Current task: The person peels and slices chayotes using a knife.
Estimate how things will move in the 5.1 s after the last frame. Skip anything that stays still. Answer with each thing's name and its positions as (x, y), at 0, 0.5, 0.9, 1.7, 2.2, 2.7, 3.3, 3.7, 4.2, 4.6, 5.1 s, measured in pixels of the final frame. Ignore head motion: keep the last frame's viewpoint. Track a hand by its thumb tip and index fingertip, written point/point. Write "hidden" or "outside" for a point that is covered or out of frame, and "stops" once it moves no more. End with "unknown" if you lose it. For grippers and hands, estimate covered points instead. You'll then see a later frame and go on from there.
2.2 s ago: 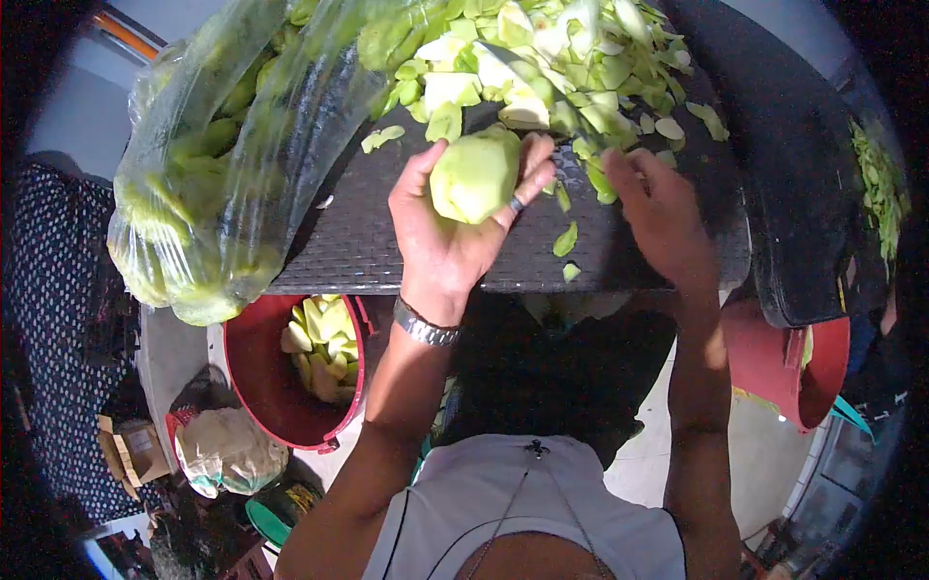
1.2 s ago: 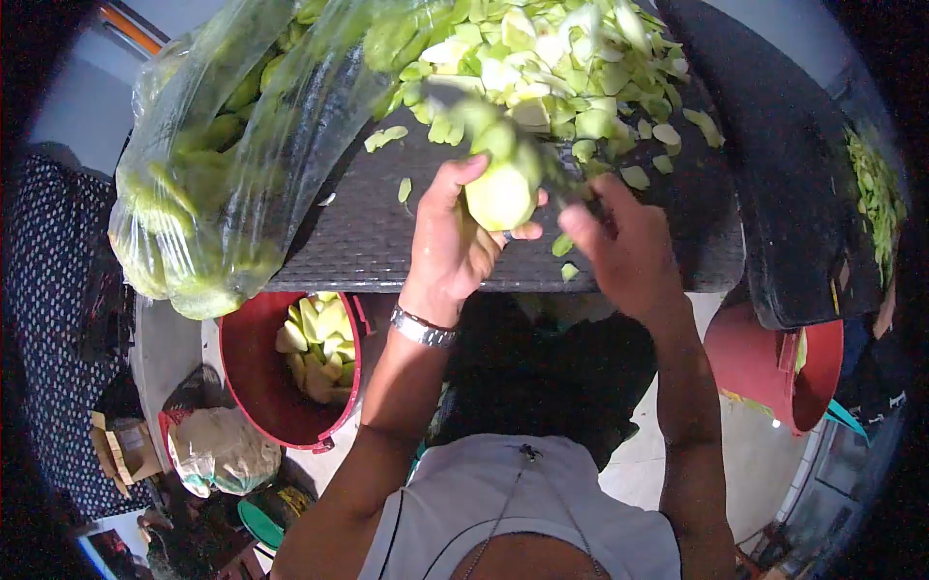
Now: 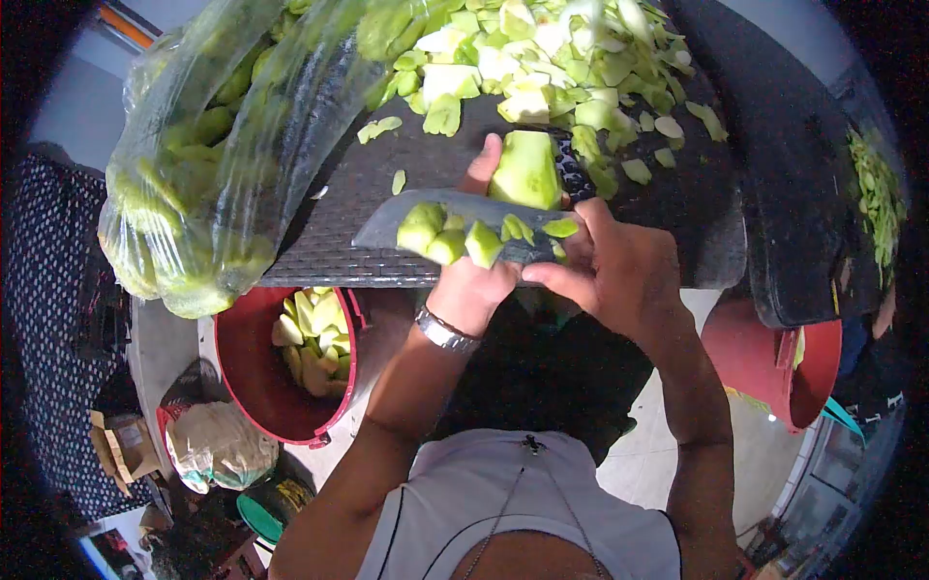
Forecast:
large knife with red handle: (493, 232) (499, 190) (581, 109) (515, 186) (562, 138) (582, 126) (528, 156) (508, 204) (515, 169) (459, 205) (536, 152)
peeled chayote: (525, 174) (518, 202) (514, 204) (525, 218) (524, 213) (515, 211) (533, 227) (537, 235) (530, 214) (533, 181) (517, 204)
left hand: (487, 147)/(540, 158) (477, 144)/(534, 155) (479, 145)/(524, 157) (481, 159)/(531, 169) (496, 151)/(548, 168) (483, 152)/(540, 171) (531, 213)/(553, 172) (509, 278)/(555, 201) (487, 156)/(538, 148) (516, 193)/(519, 163) (488, 156)/(520, 149)
right hand: (539, 272)/(576, 228) (545, 250)/(591, 221) (605, 193)/(625, 168) (570, 225)/(605, 200) (585, 204)/(619, 174) (612, 173)/(634, 170) (574, 227)/(597, 220) (577, 229)/(612, 197) (562, 229)/(590, 230) (517, 272)/(565, 191) (573, 231)/(606, 204)

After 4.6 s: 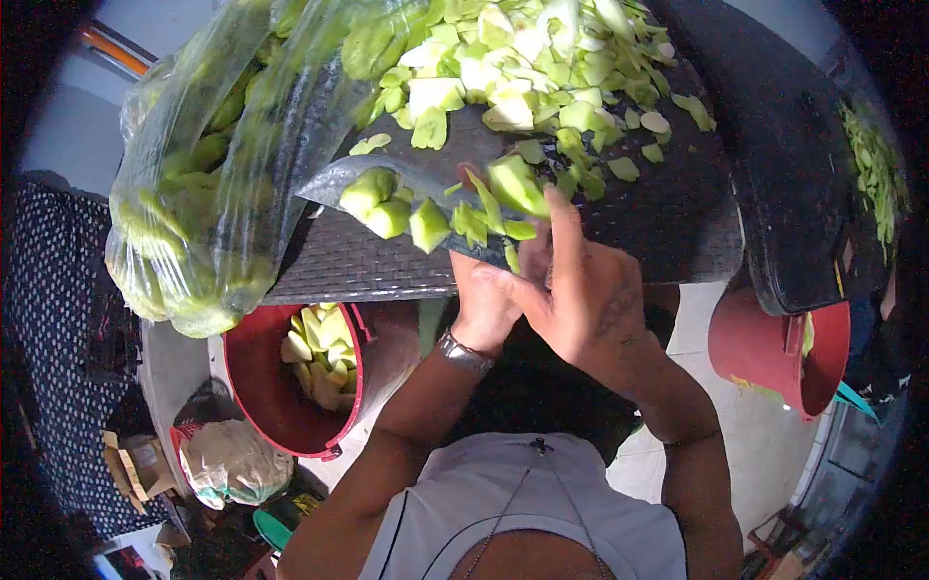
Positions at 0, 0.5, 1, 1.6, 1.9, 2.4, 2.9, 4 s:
large knife with red handle: (443, 217) (515, 160) (484, 234) (489, 204) (486, 204) (478, 229) (558, 127) (480, 252)
peeled chayote: (515, 188) (501, 213) (522, 182) (504, 218) (508, 209) (516, 184) (504, 206) (519, 198)
left hand: (497, 202)/(501, 172) (468, 167)/(501, 157) (536, 264)/(516, 181) (463, 179)/(501, 167) (457, 193)/(483, 174) (471, 176)/(505, 163) (463, 162)/(510, 160) (479, 172)/(526, 167)
right hand: (504, 279)/(546, 196) (555, 235)/(590, 206) (531, 275)/(584, 233) (541, 248)/(583, 228) (540, 240)/(579, 207) (530, 273)/(563, 225) (587, 177)/(610, 182) (527, 300)/(572, 243)

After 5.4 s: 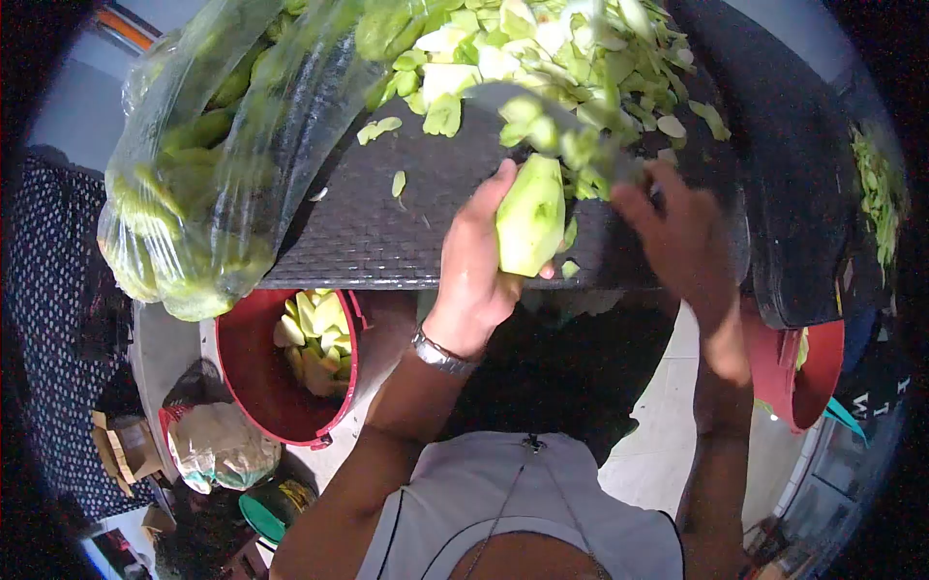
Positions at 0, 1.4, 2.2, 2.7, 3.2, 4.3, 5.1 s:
large knife with red handle: (573, 138) (523, 134) (536, 190) (506, 216) (403, 186) (404, 162) (530, 155)
peeled chayote: (530, 217) (536, 327) (478, 329) (399, 325) (338, 338) (405, 315) (546, 312)
left hand: (494, 163)/(535, 172) (588, 299)/(578, 292) (560, 306)/(533, 291) (461, 309)/(428, 302) (417, 304)/(397, 315) (452, 233)/(460, 255) (594, 253)/(584, 265)
right hand: (597, 216)/(632, 189) (547, 210)/(566, 220) (535, 113)/(529, 77) (547, 169)/(550, 147) (541, 235)/(519, 180) (548, 194)/(557, 132) (554, 206)/(541, 216)

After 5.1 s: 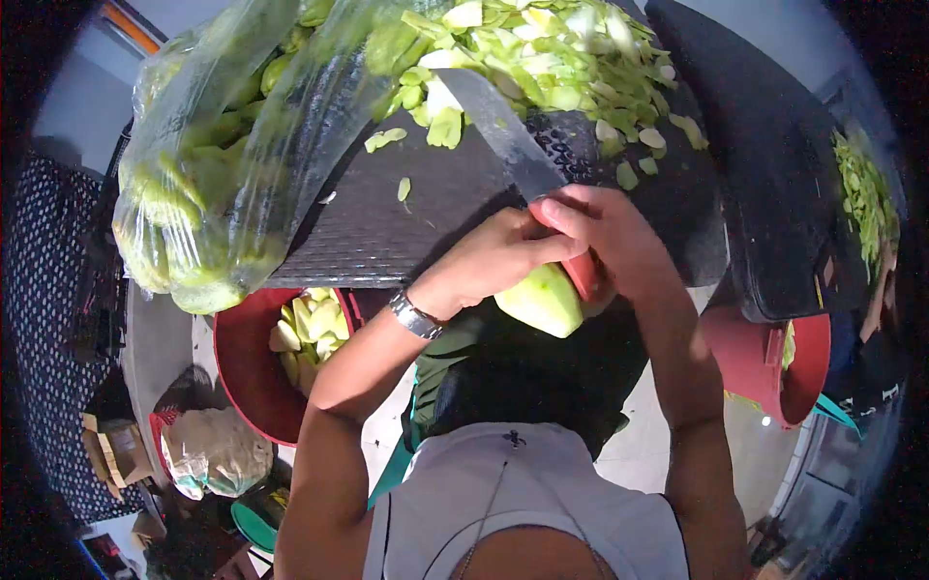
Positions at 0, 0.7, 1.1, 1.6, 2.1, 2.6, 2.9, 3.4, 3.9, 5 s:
large knife with red handle: (525, 162) (656, 97) (543, 195) (540, 187) (539, 189) (534, 206) (537, 211) (573, 202) (581, 198) (580, 193)
peeled chayote: (540, 300) (484, 174) (518, 184) (529, 194) (526, 198) (525, 209) (526, 212) (520, 238) (543, 243) (558, 169)
left hand: (581, 246)/(572, 260) (468, 130)/(495, 120) (491, 141)/(527, 142) (502, 153)/(531, 150) (499, 154)/(531, 155) (499, 158)/(524, 166) (502, 160)/(526, 169) (530, 224)/(535, 216) (578, 240)/(563, 227) (581, 185)/(561, 141)
right hand: (546, 207)/(535, 217) (623, 160)/(623, 154) (554, 269)/(577, 184) (565, 250)/(563, 196) (562, 254)/(558, 196) (564, 264)/(557, 197) (557, 275)/(557, 205) (598, 255)/(576, 234) (588, 251)/(592, 237) (557, 217)/(590, 193)

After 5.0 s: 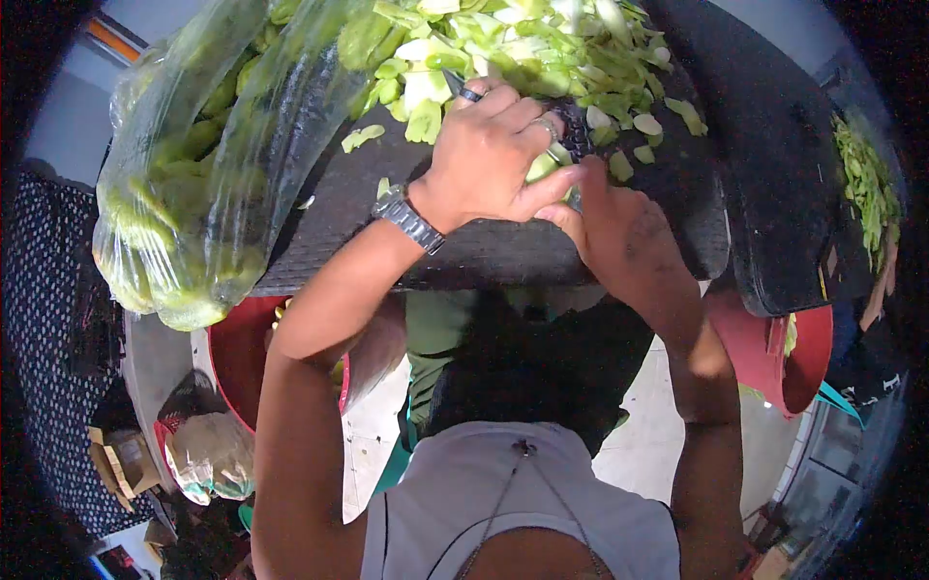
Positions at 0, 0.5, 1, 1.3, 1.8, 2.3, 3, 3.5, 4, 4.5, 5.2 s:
large knife with red handle: (569, 188) (562, 204) (561, 199) (564, 188) (617, 190) (569, 231) (569, 235) (569, 239) (565, 232) (578, 210) (499, 246)
peeled chayote: (544, 164) (553, 152) (534, 155) (478, 200) (495, 182) (492, 175) (517, 193) (532, 196) (541, 203) (525, 213) (506, 189)
left hand: (571, 181)/(547, 133) (563, 184)/(541, 135) (547, 181)/(527, 125) (477, 237)/(472, 188) (455, 138)/(523, 136) (450, 123)/(506, 120) (485, 132)/(527, 139) (491, 140)/(537, 145) (492, 155)/(547, 161) (475, 174)/(526, 174) (443, 152)/(515, 146)
right hand: (544, 216)/(581, 188) (564, 200)/(582, 197) (555, 219)/(576, 205) (567, 201)/(579, 220) (617, 210)/(603, 195) (582, 267)/(591, 196) (578, 270)/(589, 204) (573, 263)/(590, 203) (569, 253)/(590, 193) (577, 220)/(571, 197) (527, 309)/(555, 273)

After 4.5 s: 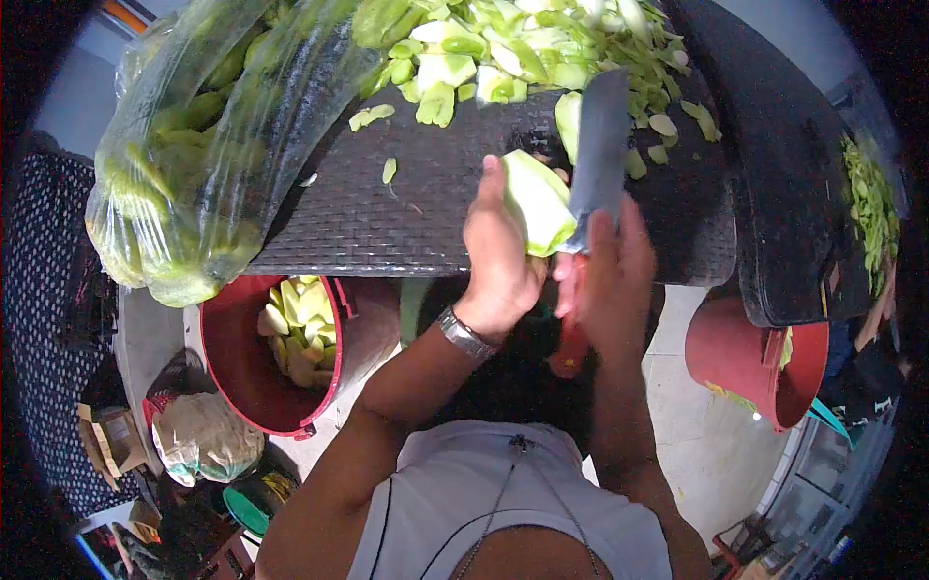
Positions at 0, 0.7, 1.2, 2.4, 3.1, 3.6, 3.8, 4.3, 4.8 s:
large knife with red handle: (592, 203) (509, 235) (516, 209) (473, 168) (566, 141) (562, 200) (556, 204) (545, 212) (539, 170)
peeled chayote: (537, 203) (521, 176) (548, 201) (503, 162) (484, 153) (488, 160) (511, 174) (522, 182) (476, 153)
left hand: (489, 158)/(541, 163) (457, 133)/(533, 132) (499, 162)/(557, 165) (459, 149)/(515, 141) (436, 105)/(499, 111) (445, 96)/(482, 98) (470, 112)/(511, 122) (476, 119)/(541, 142) (415, 104)/(481, 104)
right hand: (592, 213)/(585, 190) (535, 302)/(564, 266) (535, 266)/(568, 230) (509, 230)/(540, 154) (582, 166)/(551, 184) (584, 235)/(560, 248) (566, 238)/(545, 253) (556, 223)/(538, 261) (540, 160)/(527, 213)

